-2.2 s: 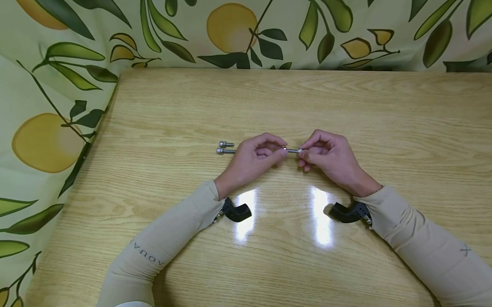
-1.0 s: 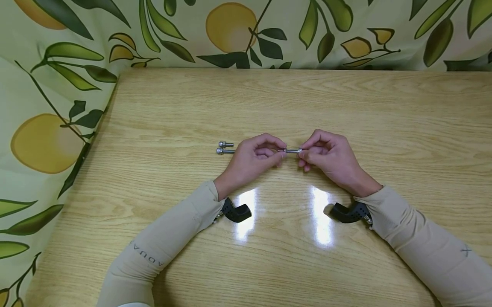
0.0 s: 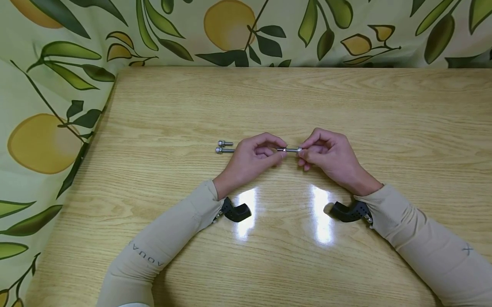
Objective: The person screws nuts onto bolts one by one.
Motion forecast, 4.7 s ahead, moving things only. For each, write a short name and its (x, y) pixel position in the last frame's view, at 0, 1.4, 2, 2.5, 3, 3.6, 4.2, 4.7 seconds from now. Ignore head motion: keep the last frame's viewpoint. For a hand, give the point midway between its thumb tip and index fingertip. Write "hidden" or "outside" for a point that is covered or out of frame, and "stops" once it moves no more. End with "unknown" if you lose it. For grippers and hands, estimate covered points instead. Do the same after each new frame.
left hand: (288, 151) (289, 152) (289, 150) (289, 151) (290, 151) (291, 150) (297, 145) (295, 144)

